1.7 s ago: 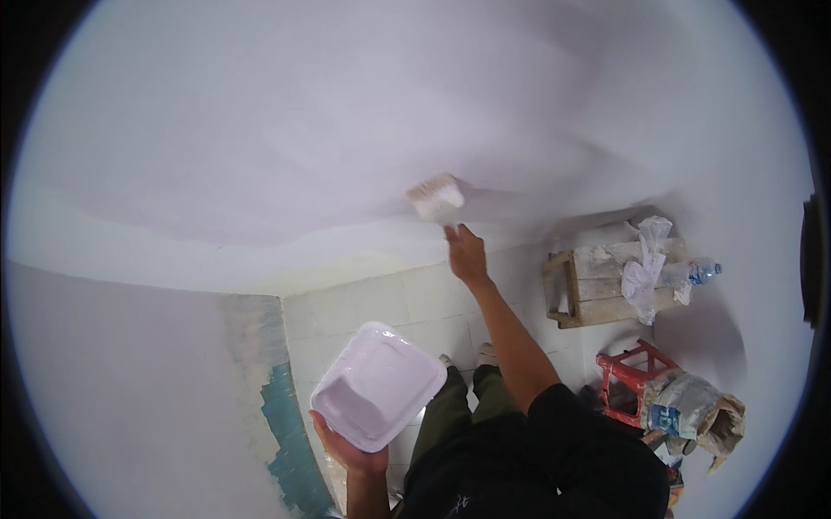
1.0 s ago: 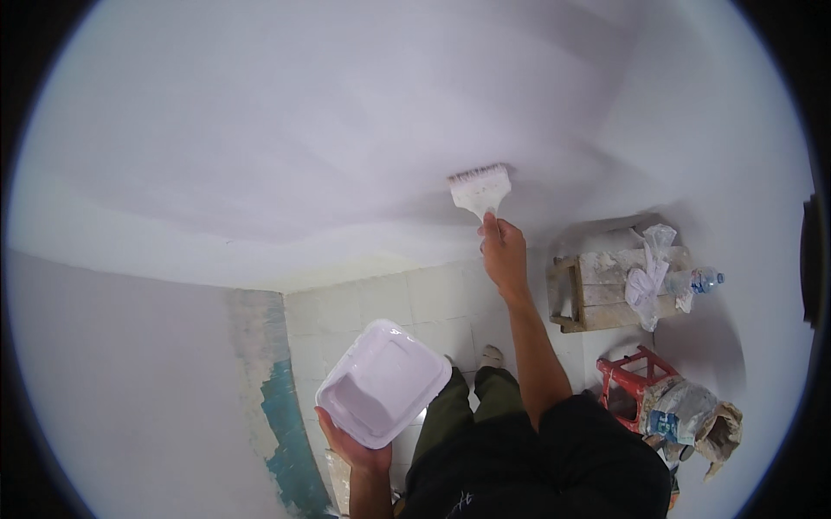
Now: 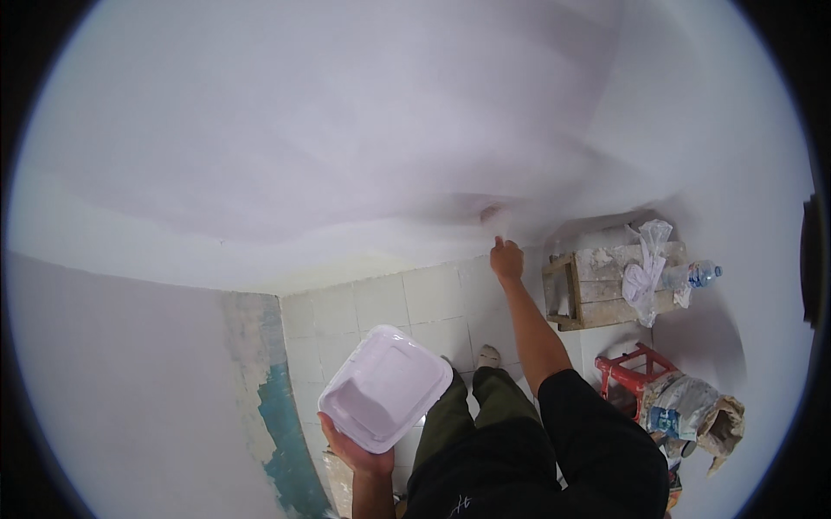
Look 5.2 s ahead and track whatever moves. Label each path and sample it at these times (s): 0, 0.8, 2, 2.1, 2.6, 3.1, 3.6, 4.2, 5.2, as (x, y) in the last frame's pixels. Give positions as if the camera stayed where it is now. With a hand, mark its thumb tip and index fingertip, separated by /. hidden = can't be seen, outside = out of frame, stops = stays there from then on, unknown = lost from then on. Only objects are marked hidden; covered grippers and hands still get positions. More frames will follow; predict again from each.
wide white paintbrush: (497, 222) (461, 216) (561, 184) (516, 194) (468, 195) (489, 189) (416, 196) (451, 179) (497, 182)
rectangular plastic paint tub: (384, 389) (388, 391) (395, 391) (395, 392) (393, 386) (395, 385) (399, 385) (373, 388) (322, 347)
left hand: (318, 413)/(344, 381) (321, 414)/(348, 382) (325, 412)/(352, 380) (326, 412)/(352, 381) (322, 406)/(350, 375) (323, 403)/(352, 373) (324, 408)/(351, 374) (308, 413)/(331, 380) (264, 368)/(285, 343)
right hand: (497, 238)/(502, 247) (472, 246)/(475, 232) (547, 215)/(555, 204) (504, 220)/(514, 208) (485, 219)/(489, 207) (483, 220)/(493, 206) (432, 225)/(435, 214) (434, 218)/(448, 202) (481, 216)/(497, 205)

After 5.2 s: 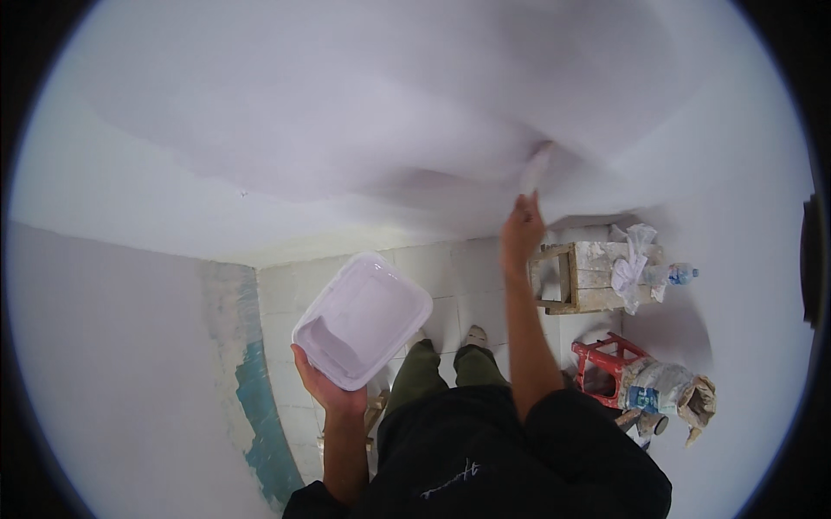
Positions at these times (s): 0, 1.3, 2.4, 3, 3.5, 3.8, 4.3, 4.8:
wide white paintbrush: (534, 171) (359, 191) (380, 308) (409, 369) (413, 369) (426, 361) (445, 350) (446, 338)
rectangular plastic paint tub: (361, 320) (297, 333) (357, 324) (429, 361) (430, 361) (426, 353) (429, 346) (424, 339)
left hand: (291, 348)/(313, 317) (239, 370)/(254, 335) (295, 324)/(328, 300) (360, 340)/(395, 325) (360, 341)/(396, 328) (353, 336)/(391, 322) (353, 327)/(392, 313) (350, 333)/(385, 312)
right hand: (517, 199)/(528, 192) (352, 221)/(365, 209) (446, 319)/(408, 304) (478, 359)/(429, 367) (490, 362)/(439, 369) (506, 355)/(454, 363) (525, 345)/(476, 351) (515, 350)/(481, 345)

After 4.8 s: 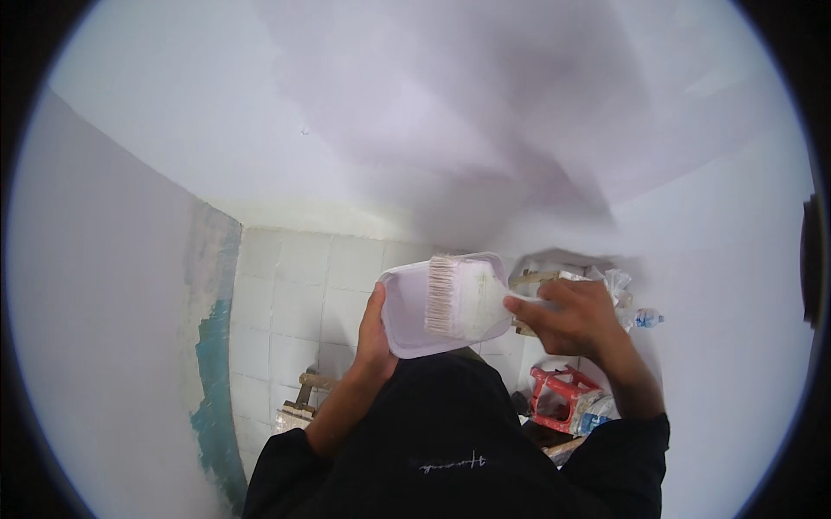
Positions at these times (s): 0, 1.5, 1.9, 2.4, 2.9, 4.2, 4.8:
wide white paintbrush: (475, 298) (459, 218) (452, 232) (455, 229) (459, 219) (465, 217) (452, 222)
rectangular plastic paint tub: (443, 305) (343, 341) (330, 363) (330, 360) (323, 365) (323, 359) (315, 363)
left hand: (377, 284)/(409, 275) (271, 347)/(300, 326) (262, 372)/(290, 348) (260, 370)/(289, 346) (252, 373)/(282, 349) (258, 367)/(287, 347) (248, 372)/(277, 350)
right hand: (531, 319)/(509, 306) (450, 246)/(461, 244) (441, 254)/(447, 253) (451, 246)/(458, 252) (450, 245)/(456, 240) (458, 241)/(466, 238) (446, 243)/(456, 245)

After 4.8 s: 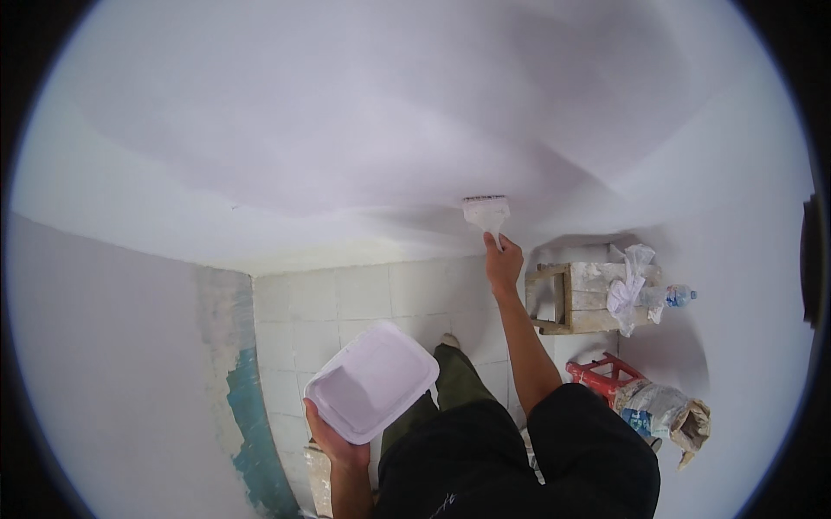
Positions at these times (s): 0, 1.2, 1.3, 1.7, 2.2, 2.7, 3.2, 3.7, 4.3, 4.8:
wide white paintbrush: (488, 215) (494, 196) (495, 196) (495, 215) (526, 213) (504, 222) (502, 220) (568, 218) (516, 216) (553, 211)
rectangular plastic paint tub: (371, 381) (368, 379) (371, 378) (368, 377) (376, 380) (391, 368) (404, 368) (409, 363) stops
left hand: (304, 402)/(331, 375) (295, 393)/(323, 365) (298, 391)/(326, 363) (296, 392)/(323, 363) (304, 392)/(331, 363) (320, 379)/(353, 350) (333, 377)/(364, 349) (340, 374)/(368, 345) stops
right hand: (485, 238)/(495, 237) (492, 225)/(498, 221) (493, 226)/(497, 221) (491, 237)/(503, 235) (510, 240)/(523, 231) (507, 247)/(512, 234) (491, 244)/(501, 236) (564, 242)/(570, 233) (519, 243)/(523, 229) (539, 240)/(550, 230)

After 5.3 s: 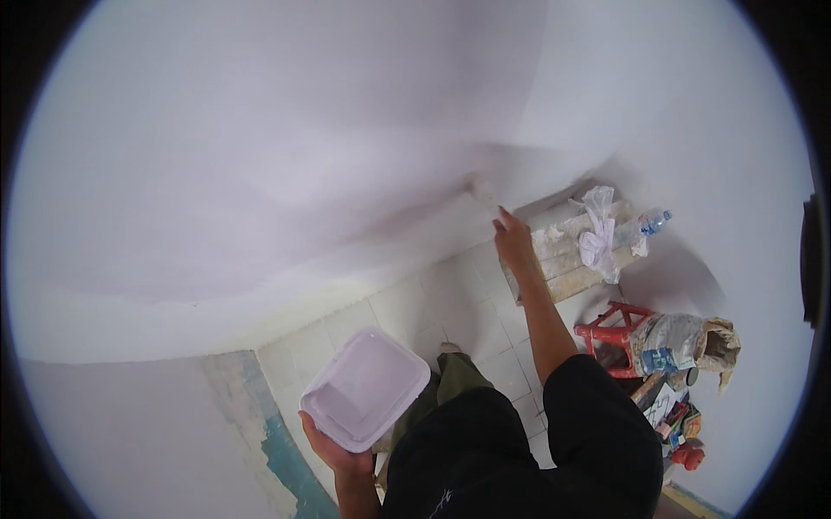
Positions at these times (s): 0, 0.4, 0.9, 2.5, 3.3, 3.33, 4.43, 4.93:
wide white paintbrush: (486, 193) (451, 205) (437, 209) (355, 233) (362, 246) (365, 248) (426, 186) (283, 245)
rectangular plastic paint tub: (365, 389) (351, 396) (334, 390) (304, 380) stops
left hand: (300, 413)/(319, 383) (289, 421)/(307, 391) (273, 423)/(289, 390) (252, 412)/(268, 381) (245, 400)/(263, 370) (247, 402)/(264, 372) (250, 409)/(265, 379) (249, 415)/(262, 383)
right hand: (493, 225)/(498, 209) (447, 238)/(458, 224) (449, 235)/(453, 219) (366, 267)/(371, 250) (386, 266)/(390, 251) (395, 265)/(399, 249) (437, 221)/(440, 208) (309, 269)/(310, 251)

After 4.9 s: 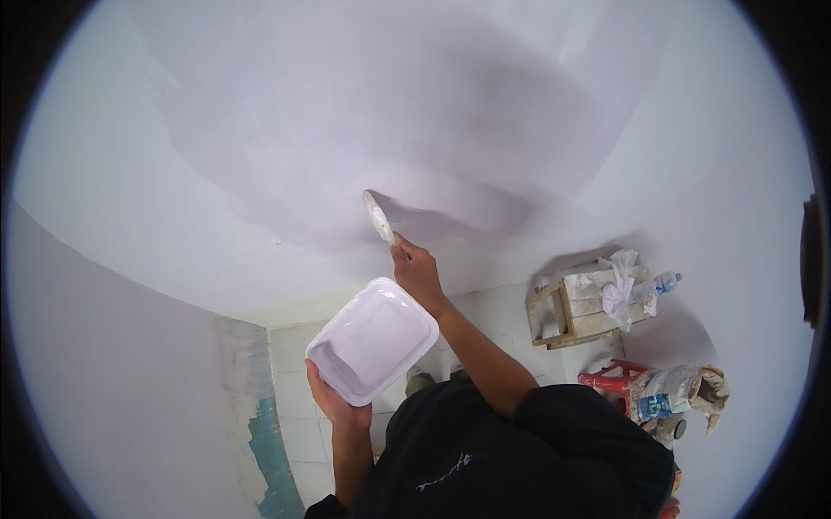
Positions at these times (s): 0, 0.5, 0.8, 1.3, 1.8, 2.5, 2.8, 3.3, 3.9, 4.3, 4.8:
wide white paintbrush: (379, 219) (548, 192) (441, 206) (388, 223) (386, 234) (380, 239) (374, 235) (346, 214) (380, 244) (308, 179) (367, 224)
rectangular plastic paint tub: (371, 341) (366, 345) (362, 347) (346, 352) (357, 349) (354, 349) (353, 349) (353, 354) (344, 352) (301, 340) (305, 337)
right hand: (399, 246)/(400, 232) (536, 220)/(536, 212) (440, 238)/(447, 223) (404, 246)/(405, 237) (395, 266)/(406, 253) (384, 263)/(388, 275) (382, 263)/(387, 268) (360, 242)/(364, 252) (383, 265)/(390, 271) (319, 208)/(328, 218) (367, 252)/(375, 260)

